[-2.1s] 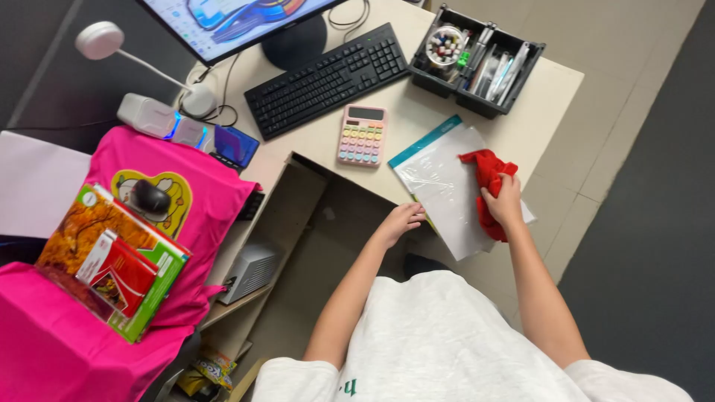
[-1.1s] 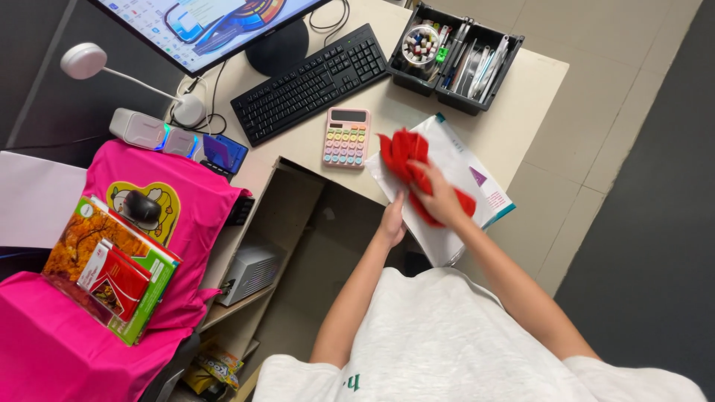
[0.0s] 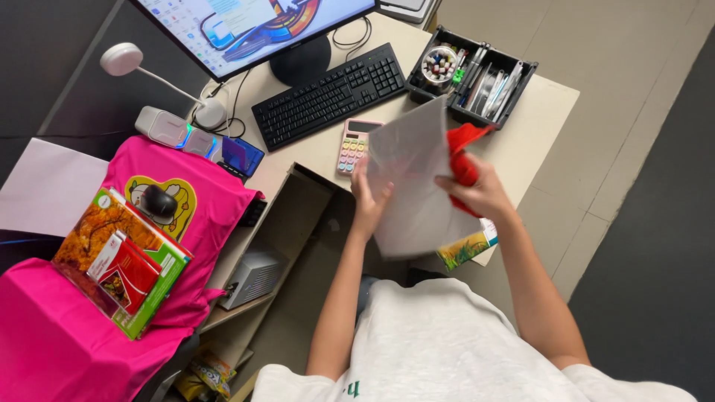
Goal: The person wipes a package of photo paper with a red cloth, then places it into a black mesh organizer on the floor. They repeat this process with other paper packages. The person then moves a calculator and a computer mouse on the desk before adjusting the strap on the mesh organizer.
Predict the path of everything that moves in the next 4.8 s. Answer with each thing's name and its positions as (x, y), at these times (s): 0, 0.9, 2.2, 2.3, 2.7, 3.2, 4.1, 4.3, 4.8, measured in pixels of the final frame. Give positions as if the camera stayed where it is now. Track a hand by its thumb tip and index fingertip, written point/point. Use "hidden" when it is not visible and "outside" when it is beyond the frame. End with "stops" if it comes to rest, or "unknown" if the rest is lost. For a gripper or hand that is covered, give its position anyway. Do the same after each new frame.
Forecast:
red cloth: (465, 162) (279, 240) outside outside (27, 382) (18, 378) (387, 189) (472, 188) (506, 189)
clear plastic pack of white paper: (413, 179) (211, 289) outside outside outside outside outside hidden hidden
left hand: (388, 185)/(364, 159) (169, 302)/(189, 274) outside outside outside outside (337, 218)/(342, 210) (400, 223)/(404, 216) (429, 220)/(427, 220)
right hand: (440, 183)/(450, 174) (263, 247)/(262, 230) outside outside outside outside (379, 209)/(388, 171) (458, 204)/(471, 174) (485, 215)/(499, 189)

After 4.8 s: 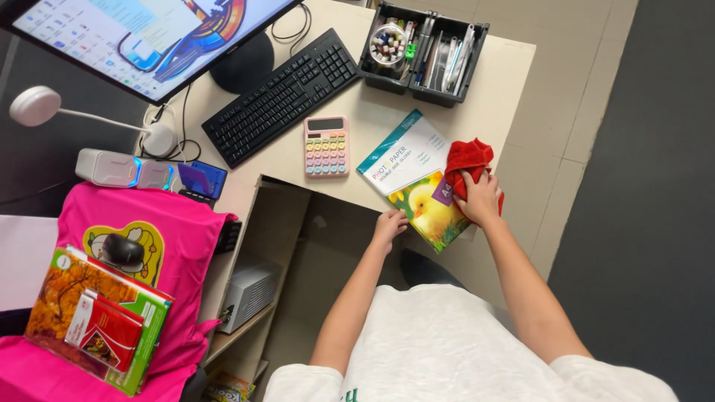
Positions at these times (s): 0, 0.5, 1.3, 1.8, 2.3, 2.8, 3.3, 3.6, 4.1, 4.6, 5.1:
red cloth: (470, 168) (417, 210) (400, 151) (459, 146) (376, 140) (403, 169) (390, 111) (430, 154) (431, 168) (431, 168) hidden
photo paper pack with duckling picture: (422, 182) (427, 185) (398, 189) (398, 185) (410, 185) (343, 158) (375, 196) (341, 180) (251, 225) (130, 330) outside
left hand: (402, 211)/(400, 210) (394, 187)/(392, 182) (375, 175)/(382, 161) (357, 168)/(359, 154) (379, 188)/(387, 169) (305, 166)/(335, 141) (332, 188)/(366, 168) (300, 196)/(330, 170) (247, 239)/(269, 206) (113, 378)/(67, 375) outside
right hand: (455, 197)/(464, 168) (413, 230)/(413, 208) (416, 182)/(423, 153) (440, 165)/(433, 148) (382, 182)/(388, 148) (395, 195)/(404, 167) (403, 151)/(411, 126) (415, 171)/(430, 143) (310, 285)/(272, 241) (197, 309)/(186, 287) outside

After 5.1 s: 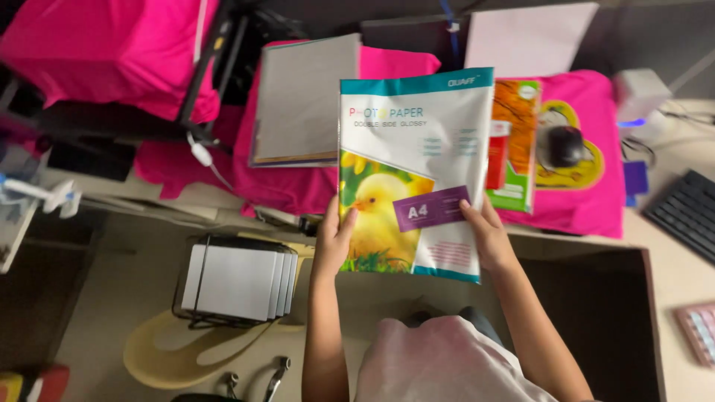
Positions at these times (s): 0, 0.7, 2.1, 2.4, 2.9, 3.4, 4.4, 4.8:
clear plastic pack of white paper: (304, 98) hidden hidden hidden hidden hidden outside outside
photo paper pack with duckling picture: (412, 175) (308, 98) (288, 89) (262, 28) (250, 35) (245, 35) (234, 34) (240, 34)
teal calling card paper pack: (296, 160) hidden hidden hidden outside outside outside outside
left hand: (355, 210)/(353, 190) (264, 116)/(259, 108) (239, 87)/(243, 75) (217, 56)/(192, 31) (208, 67)/(182, 44) (210, 65)/(183, 45) (210, 64)/(170, 38) (200, 54)/(156, 29)
right hand: (465, 203)/(463, 185) (349, 108)/(363, 104) (329, 91)/(337, 64) (322, 59)/(328, 9) (302, 53)/(312, 26) (294, 49)/(319, 15) (307, 18)/outside outside

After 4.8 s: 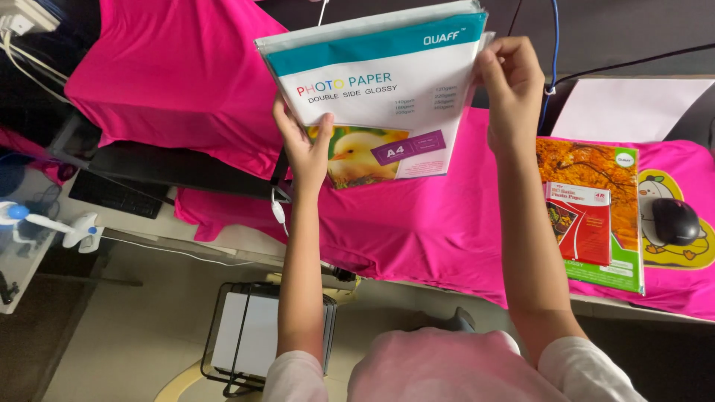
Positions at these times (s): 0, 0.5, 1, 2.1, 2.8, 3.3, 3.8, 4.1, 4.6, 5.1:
clear plastic pack of white paper: (485, 50) (501, 90) (612, 112) (386, 107) (386, 108) (403, 113) (584, 259) outside outside outside
photo paper pack with duckling picture: (378, 98) (376, 98) (375, 96) (379, 37) (381, 40) (402, 37) (650, 163) outside outside outside
left hand: (329, 116)/(287, 89) (327, 116)/(308, 97) (328, 111)/(308, 95) (328, 107)/(313, 101) (349, 136)/(314, 113) (365, 143)/(334, 122) (538, 252)/(514, 229) outside/(651, 390) outside outside
right hand: (488, 54)/(487, 55) (498, 87)/(523, 72) outside/(706, 139) (442, 102)/(449, 102) (429, 126)/(452, 107) (452, 143)/(479, 125) (649, 304)/(667, 299) outside outside outside

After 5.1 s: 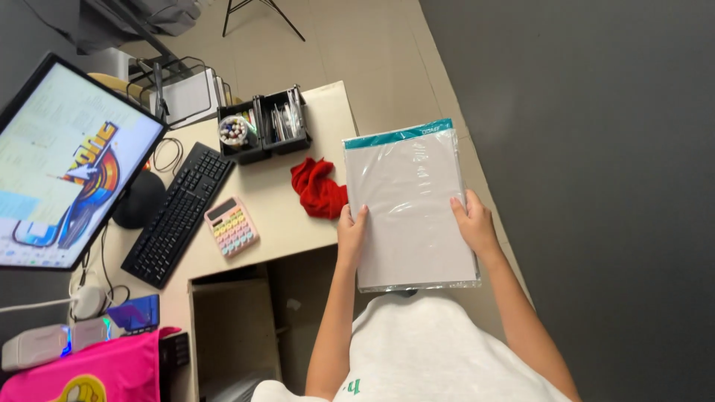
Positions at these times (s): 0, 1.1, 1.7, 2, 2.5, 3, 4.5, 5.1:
clear plastic pack of white paper: (410, 212) (367, 19) outside outside (287, 29) (267, 79) (249, 108) (241, 113)
photo paper pack with duckling picture: (398, 135) outside outside outside (246, 43) (231, 93) hidden hidden
left hand: (364, 206)/(363, 206) (338, 43)/(338, 49) (296, 17)/(295, 26) (285, 14)/(283, 25) (285, 47)/(286, 63) (265, 98)/(267, 109) (242, 126)/(244, 136) (245, 126)/(251, 132)
right hand: (453, 200)/(462, 207) outside outside outside (279, 4)/(278, 11) (259, 59)/(258, 62) (241, 92)/(239, 95) (225, 98)/(226, 95)

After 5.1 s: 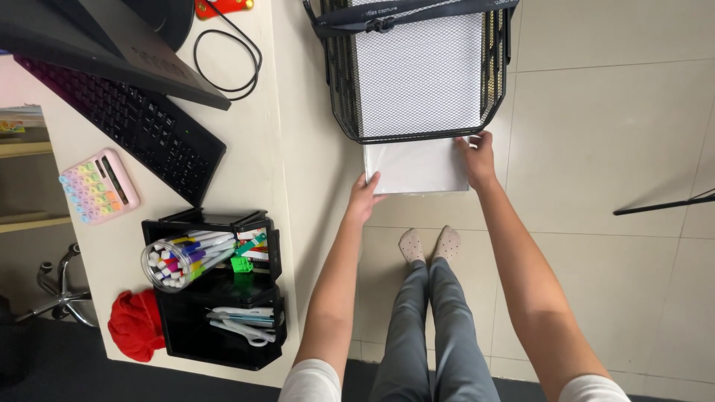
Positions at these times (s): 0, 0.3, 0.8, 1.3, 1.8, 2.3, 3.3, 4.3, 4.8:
left hand: (378, 174)/(379, 171) (374, 155)/(375, 153) (360, 147)/(369, 143) (347, 142)/(368, 138) (354, 149)/(370, 145) (353, 266)/(366, 245) outside outside outside
right hand: (458, 137)/(474, 133) (453, 165)/(455, 164) (457, 135)/(459, 139) (458, 139)/(460, 130) (449, 148)/(459, 136) (393, 266)/(385, 243) outside outside outside

